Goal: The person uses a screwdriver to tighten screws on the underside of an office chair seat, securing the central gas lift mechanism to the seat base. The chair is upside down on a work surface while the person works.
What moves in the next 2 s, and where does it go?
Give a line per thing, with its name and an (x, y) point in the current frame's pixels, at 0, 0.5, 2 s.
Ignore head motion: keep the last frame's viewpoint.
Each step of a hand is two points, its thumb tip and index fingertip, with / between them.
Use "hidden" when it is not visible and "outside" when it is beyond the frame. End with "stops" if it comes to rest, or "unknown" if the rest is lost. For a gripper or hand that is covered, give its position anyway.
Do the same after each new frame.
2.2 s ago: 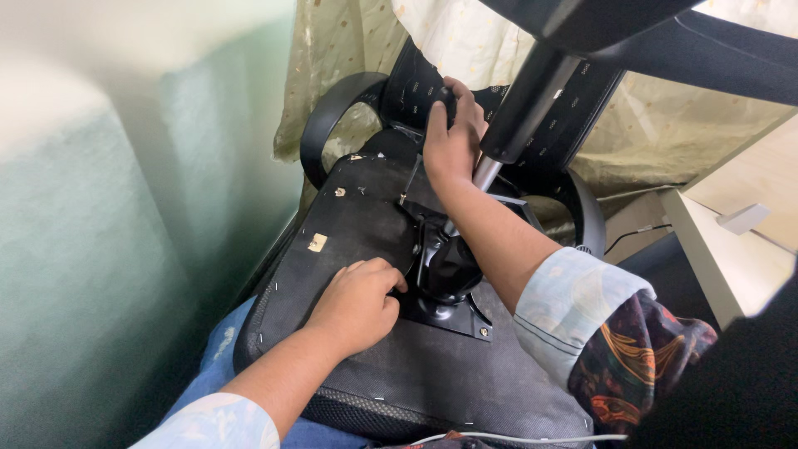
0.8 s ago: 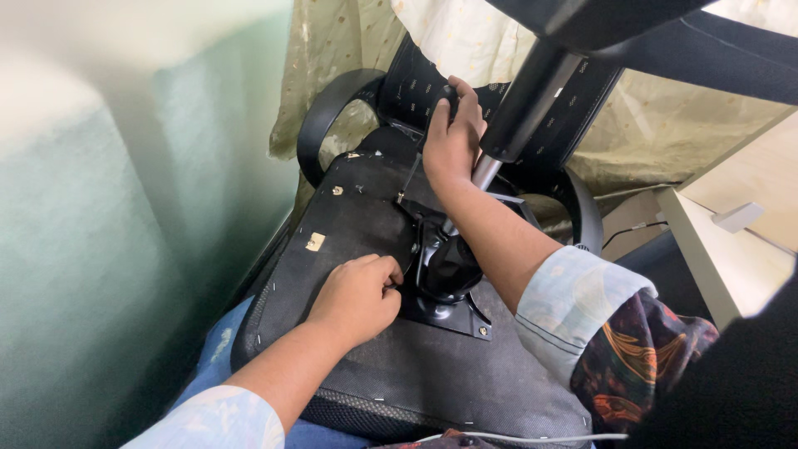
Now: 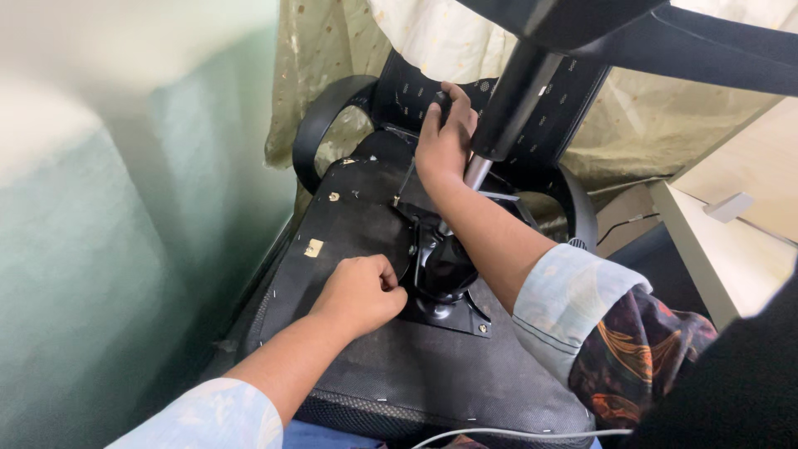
right hand: (435, 105)/(448, 84) (440, 110)/(448, 84) (416, 114)/(432, 94)

